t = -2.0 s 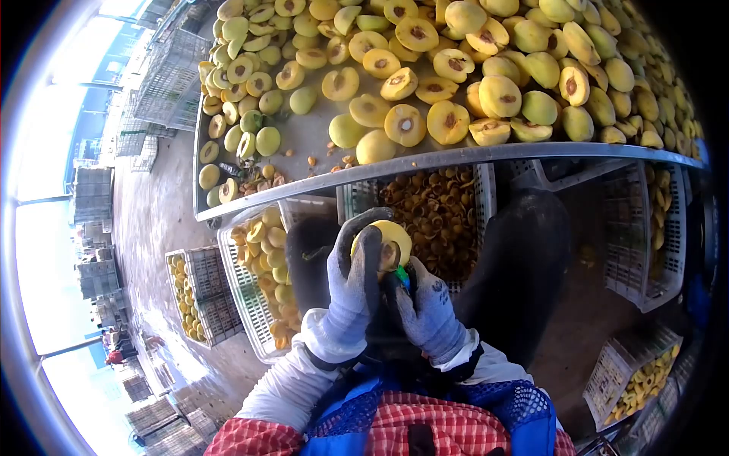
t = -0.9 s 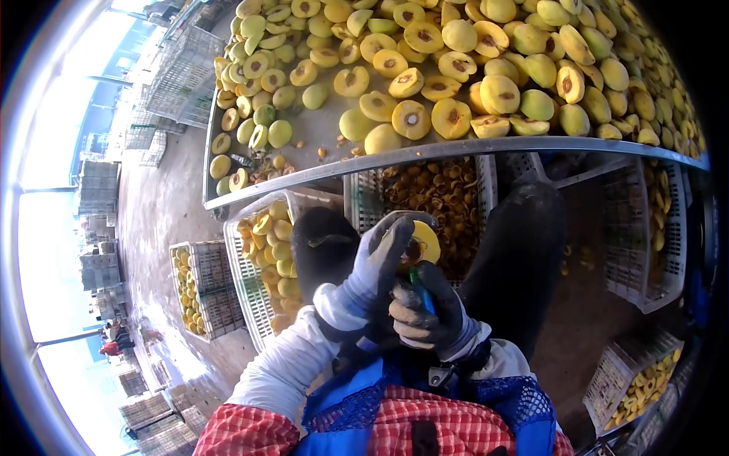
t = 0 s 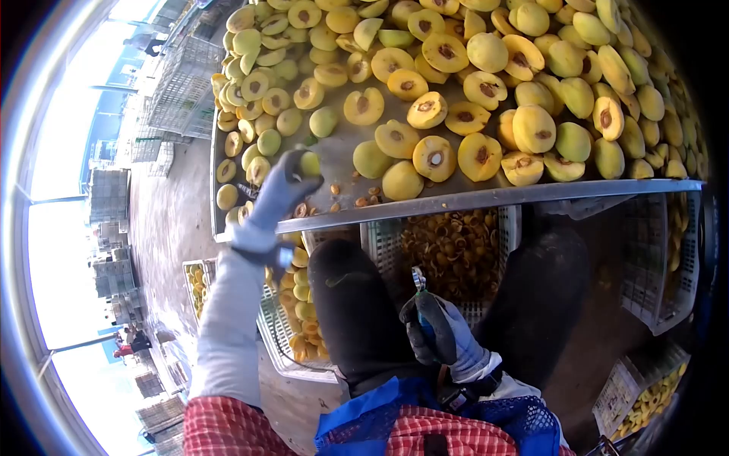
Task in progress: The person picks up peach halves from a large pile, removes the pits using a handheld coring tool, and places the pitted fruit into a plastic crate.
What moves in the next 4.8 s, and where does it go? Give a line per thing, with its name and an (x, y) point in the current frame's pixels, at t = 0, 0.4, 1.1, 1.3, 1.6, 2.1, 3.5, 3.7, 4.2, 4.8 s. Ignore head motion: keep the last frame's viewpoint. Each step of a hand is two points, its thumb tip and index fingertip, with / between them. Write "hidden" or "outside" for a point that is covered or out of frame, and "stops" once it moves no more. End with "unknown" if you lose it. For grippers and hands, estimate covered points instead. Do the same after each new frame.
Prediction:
coring tool with green and blue handle: (423, 299) (423, 308) (443, 330) (444, 337) (446, 336) (443, 362) (434, 284) (435, 315) (443, 317) (433, 315)
greenish peach half: (308, 164) (403, 298) (424, 328) (428, 333) (439, 331) (446, 327) hidden hidden hidden hidden
yellow peach half: (371, 158) (371, 158) (371, 158) (371, 158) (371, 158) (371, 158) (386, 251) (396, 286) (398, 304) (363, 306)
sprig of green leaves: hidden (401, 251) (408, 275) (419, 289) (432, 286) (437, 277) (418, 272) (404, 313) (433, 291) (409, 300)
left hand: (319, 184)/(307, 156) (401, 298)/(381, 250) (409, 310)/(411, 282) (415, 318)/(414, 290) (425, 317)/(427, 291) (443, 318)/(446, 294) (402, 272)/(392, 236) (361, 300)/(406, 257) (413, 316)/(397, 277) (352, 303)/(362, 280)
right hand: (425, 293)/(407, 317) (414, 317)/(417, 310) (433, 340)/(438, 327) (433, 349)/(438, 332) (435, 349)/(432, 334) (454, 349)/(445, 380) (429, 292)/(419, 288) (423, 327)/(425, 308) (422, 334)/(443, 293) (419, 337)/(417, 309)

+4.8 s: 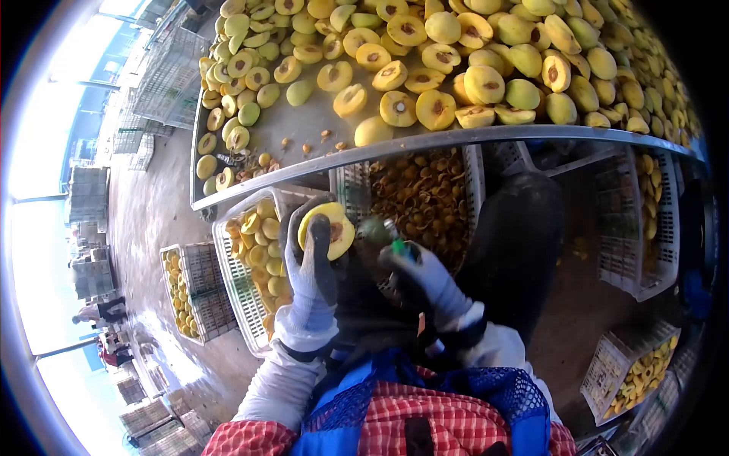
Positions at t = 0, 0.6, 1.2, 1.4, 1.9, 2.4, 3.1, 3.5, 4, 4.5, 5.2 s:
coring tool with green and blue handle: (398, 245) (384, 261) (389, 252) (390, 266) (382, 277) (394, 283) (411, 245) (415, 231) (388, 245) (393, 276) (395, 292)
yellow peach half: (327, 230) (351, 233) (313, 243) (322, 249) (360, 251) (365, 250) hidden hidden hidden hidden hidden
sprig of green leaves: (374, 234) (374, 247) (442, 199) hidden hidden hidden hidden hidden hidden hidden hidden
greenish peach half: hidden hidden hidden hidden hidden hidden hidden (365, 92) (368, 214) (376, 254) (389, 254)
left hand: (315, 216)/(325, 202) (347, 226)/(357, 213) (320, 243)/(300, 216) (309, 236)/(322, 222) (347, 239)/(361, 226) (332, 235)/(351, 226) (544, 117)/(540, 84) (380, 101)/(371, 72) (350, 195)/(371, 189) (373, 233)/(383, 227) (370, 237)/(393, 230)
right hand: (384, 266)/(382, 243) (381, 272)/(384, 259) (401, 248)/(382, 266) (391, 284)/(376, 284) (371, 289)/(378, 272) (405, 266)/(386, 307) (412, 218)/(398, 241) (414, 223)/(398, 238) (374, 253)/(383, 241) (386, 284)/(387, 268) (410, 274)/(402, 317)

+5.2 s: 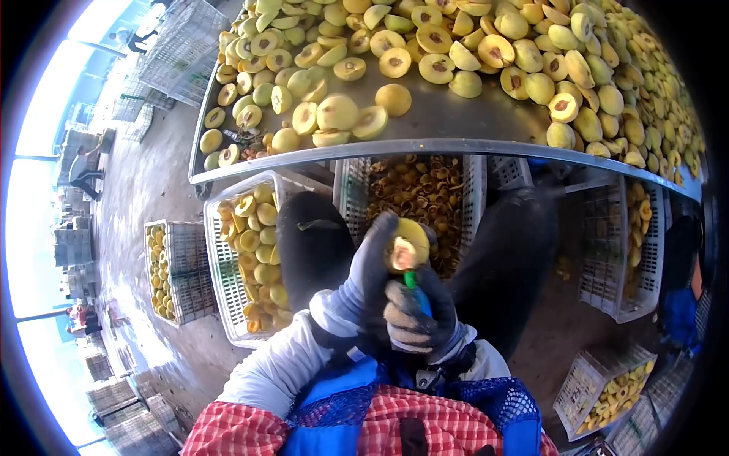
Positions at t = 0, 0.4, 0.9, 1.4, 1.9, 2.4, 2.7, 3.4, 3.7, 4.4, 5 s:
coring tool with green and blue handle: (411, 282) (401, 252) (414, 232) (388, 217) (382, 258) (389, 252) (401, 230) (413, 221) (427, 228) (469, 206) (431, 225)
greenish peach half: (404, 245) (324, 241) hidden hidden hidden hidden hidden hidden hidden hidden hidden
yellow peach half: (286, 140) (286, 140) (284, 134) (365, 196) (392, 220) (242, 211) hidden hidden hidden hidden hidden
large yellow peach half: (337, 113) (337, 113) (337, 113) (337, 113) (337, 113) (337, 113) (340, 109) (409, 172) (433, 178) (419, 186) (402, 196)
left hand: (390, 226)/(408, 224) (327, 245)/(322, 219) (297, 146)/(278, 127) (352, 175)/(362, 164) (383, 202)/(395, 191) (256, 210)/(241, 198) (356, 129)/(354, 93) (390, 136)/(384, 115) (387, 186)/(387, 177) (435, 180)/(432, 179) (395, 185)/(399, 185)
right hand: (427, 266)/(417, 306) (389, 258)/(387, 261) (412, 230)/(400, 246) (377, 230)/(378, 220) (387, 264)/(364, 277) (398, 240)/(381, 271) (406, 227)/(387, 249) (401, 222)/(397, 220) (414, 231)/(411, 234) (459, 204)/(456, 203) (416, 230)/(424, 226)

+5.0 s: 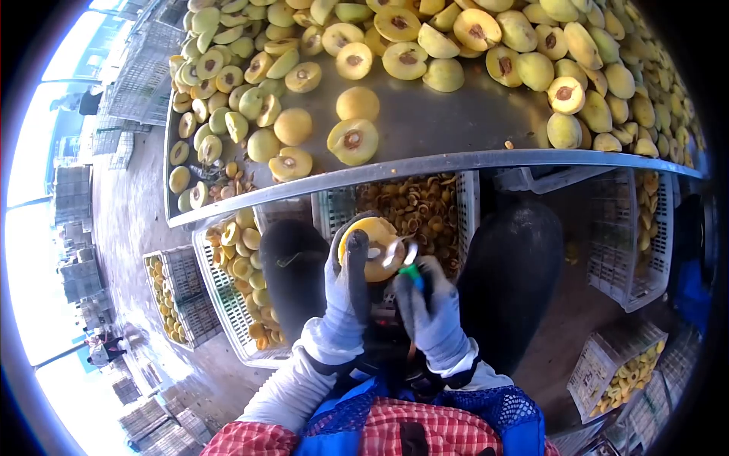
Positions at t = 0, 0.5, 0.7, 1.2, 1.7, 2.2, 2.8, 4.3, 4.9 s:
coring tool with green and blue handle: (410, 271) (391, 307) (403, 294) (405, 308) (406, 324) (379, 332) (356, 290) (388, 257) (412, 251)
large yellow peach half: (370, 249) (366, 282) (382, 279) (401, 276) (402, 294) (304, 305) (310, 300) hidden hidden
yellow peach half: (290, 164) (290, 164) (290, 164) (290, 164) (290, 164) (290, 164) (290, 164) (301, 154) (369, 270)
left hand: (362, 236)/(371, 224) (363, 272)/(363, 251) (384, 271)/(380, 250) (413, 276)/(396, 249) (397, 279)/(415, 270) (295, 284)/(306, 268) (304, 290)/(312, 277) (316, 153)/(299, 138) (353, 247)/(354, 228)
right hand: (392, 281)/(403, 272) (383, 326)/(384, 303) (392, 319)/(396, 294) (421, 301)/(394, 325) (422, 309)/(408, 354) (384, 327)/(375, 307) (382, 294)/(361, 276) (388, 273)/(393, 253) (385, 273)/(388, 253)

